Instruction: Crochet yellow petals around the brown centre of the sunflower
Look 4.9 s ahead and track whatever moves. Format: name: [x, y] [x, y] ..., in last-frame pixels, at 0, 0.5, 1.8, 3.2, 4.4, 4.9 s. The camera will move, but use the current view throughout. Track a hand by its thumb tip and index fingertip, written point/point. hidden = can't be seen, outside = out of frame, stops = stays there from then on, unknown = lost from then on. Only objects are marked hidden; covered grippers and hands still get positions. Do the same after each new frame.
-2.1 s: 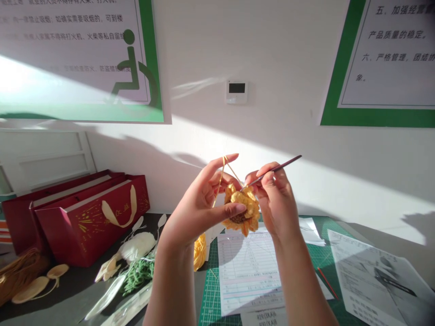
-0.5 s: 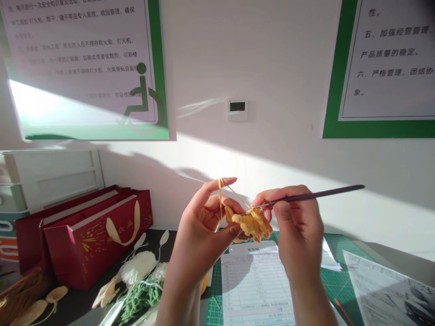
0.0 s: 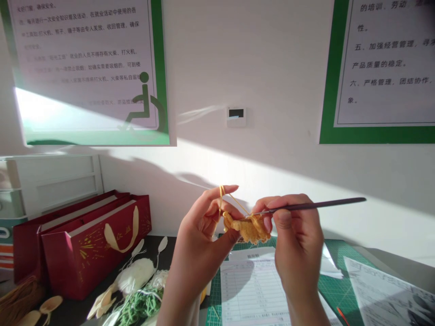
yellow crocheted sunflower with brown centre: [249, 228] [247, 241] [248, 235] [259, 227] [252, 235] [250, 234]
dark-handled crochet hook: [307, 206] [310, 207] [309, 223] [333, 228] [315, 206] [316, 206]
left hand: [245, 226]/[235, 189] [244, 225]/[232, 185] [247, 221]/[230, 182] [279, 224]/[232, 179] [265, 228]/[226, 178] [257, 219]/[223, 181]
right hand: [279, 205]/[273, 210] [283, 205]/[277, 210] [270, 213]/[265, 211] [289, 211]/[289, 210] [297, 206]/[288, 212] [293, 205]/[284, 211]

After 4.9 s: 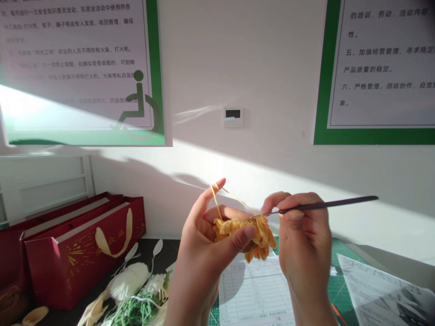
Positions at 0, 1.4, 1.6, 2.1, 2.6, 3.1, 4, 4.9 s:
yellow crocheted sunflower with brown centre: [249, 236] [238, 232] [233, 226] [241, 229] [239, 233] [241, 247] [250, 272] [239, 244]
dark-handled crochet hook: [315, 206] [297, 269] [293, 250] [325, 230] [274, 204] [273, 205] [289, 204] [268, 204]
left hand: [256, 220]/[221, 182] [256, 219]/[219, 180] [254, 218]/[213, 180] [254, 216]/[202, 170] [251, 220]/[213, 172] [249, 227]/[210, 173] [260, 256]/[232, 176] [251, 231]/[227, 180]
right hand: [291, 205]/[283, 212] [264, 227]/[256, 233] [252, 220]/[255, 225] [279, 218]/[276, 215] [261, 195]/[262, 212] [264, 207]/[261, 214] [288, 204]/[280, 217] [260, 197]/[261, 214]

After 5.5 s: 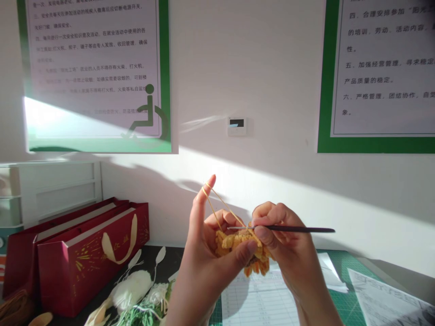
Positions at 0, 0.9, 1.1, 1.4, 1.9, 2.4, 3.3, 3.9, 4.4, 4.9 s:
yellow crocheted sunflower with brown centre: [246, 248] [249, 250] [245, 245] [243, 246] [245, 245] [246, 245] [241, 240] [246, 245] [239, 249] [247, 263]
dark-handled crochet hook: [282, 228] [288, 226] [306, 252] [305, 248] [310, 242] [322, 236] [294, 279] [293, 216] [274, 225] [273, 219]
left hand: [261, 236]/[210, 181] [257, 241]/[218, 183] [255, 233]/[214, 187] [257, 232]/[206, 182] [255, 231]/[214, 188] [256, 231]/[215, 187] [257, 229]/[212, 190] [255, 235]/[213, 181] [247, 226]/[205, 183] [257, 247]/[208, 180]
right hand: [254, 225]/[261, 232] [270, 229]/[268, 230] [261, 232]/[265, 234] [268, 230]/[272, 235] [277, 230]/[277, 232] [282, 231]/[281, 232] [262, 238]/[259, 248] [285, 211]/[278, 227] [265, 223]/[264, 227] [273, 218]/[267, 229]

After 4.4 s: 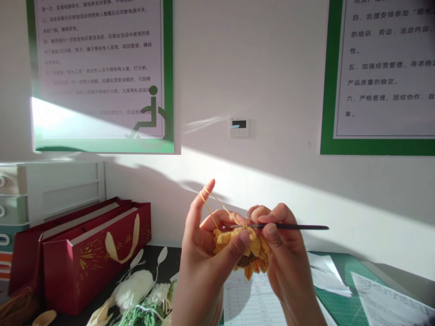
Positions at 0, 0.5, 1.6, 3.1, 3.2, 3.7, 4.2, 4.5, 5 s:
yellow crocheted sunflower with brown centre: [245, 249] [252, 263] [242, 257] [242, 251] stops
left hand: [252, 227]/[210, 183] [262, 247]/[213, 181] [240, 221]/[217, 184] [233, 208]/[212, 186] stops
right hand: [270, 224]/[268, 228] [278, 220]/[272, 230] [249, 221]/[248, 230] [252, 221]/[251, 227] [252, 221]/[251, 226] [251, 218]/[250, 223] stops

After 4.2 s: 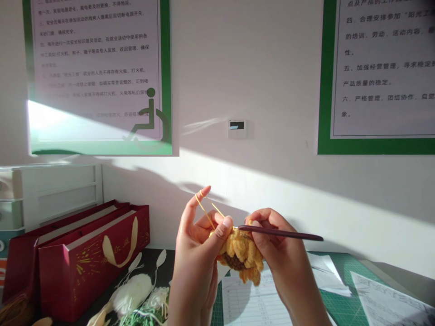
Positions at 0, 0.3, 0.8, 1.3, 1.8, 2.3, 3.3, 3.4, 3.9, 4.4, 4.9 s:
yellow crocheted sunflower with brown centre: [242, 254] [245, 254] [244, 254] [243, 254] [240, 251] [235, 243] [238, 247] [234, 244] [242, 266] [237, 254] [237, 247]
dark-handled crochet hook: [274, 232] [276, 233] [276, 232] [274, 230] [273, 227] [284, 257] [285, 234] [290, 267] [290, 220] [289, 269] [280, 227]
left hand: [231, 210]/[209, 188] [233, 211]/[211, 189] [233, 210]/[211, 189] [232, 209]/[210, 189] [239, 218]/[205, 186] [250, 230]/[201, 185] [251, 247]/[208, 184] [253, 243]/[209, 186] [243, 249]/[228, 191] [249, 240]/[235, 201] [249, 243]/[220, 189]
right hand: [248, 221]/[249, 226] [251, 220]/[251, 225] [250, 220]/[250, 224] [251, 220]/[250, 225] [248, 226]/[253, 230] [250, 234]/[252, 239] [256, 228]/[264, 236] [253, 233]/[254, 241] [289, 217]/[282, 223] [258, 237]/[255, 240] [257, 220]/[265, 229]

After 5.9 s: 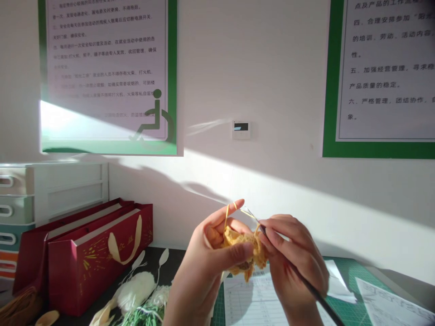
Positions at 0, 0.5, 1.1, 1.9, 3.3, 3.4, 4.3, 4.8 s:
yellow crocheted sunflower with brown centre: [243, 250] [241, 258] [239, 275] [243, 271] [234, 281] [236, 280] [240, 267] [243, 263]
dark-handled crochet hook: [295, 270] [277, 221] [296, 221] [293, 268] [286, 222] [281, 219] [262, 221] [265, 222]
left hand: [258, 245]/[243, 202] [248, 246]/[239, 200] [234, 256]/[245, 212] [245, 252]/[244, 207] [233, 263]/[245, 221] [237, 260]/[245, 219] [246, 248]/[240, 230] [249, 233]/[238, 230]
right hand: [263, 236]/[263, 237] [268, 215]/[273, 229] [293, 216]/[288, 225] [263, 239]/[268, 235] [288, 214]/[284, 224] [281, 212]/[278, 224] [261, 212]/[261, 228] [264, 213]/[262, 229]

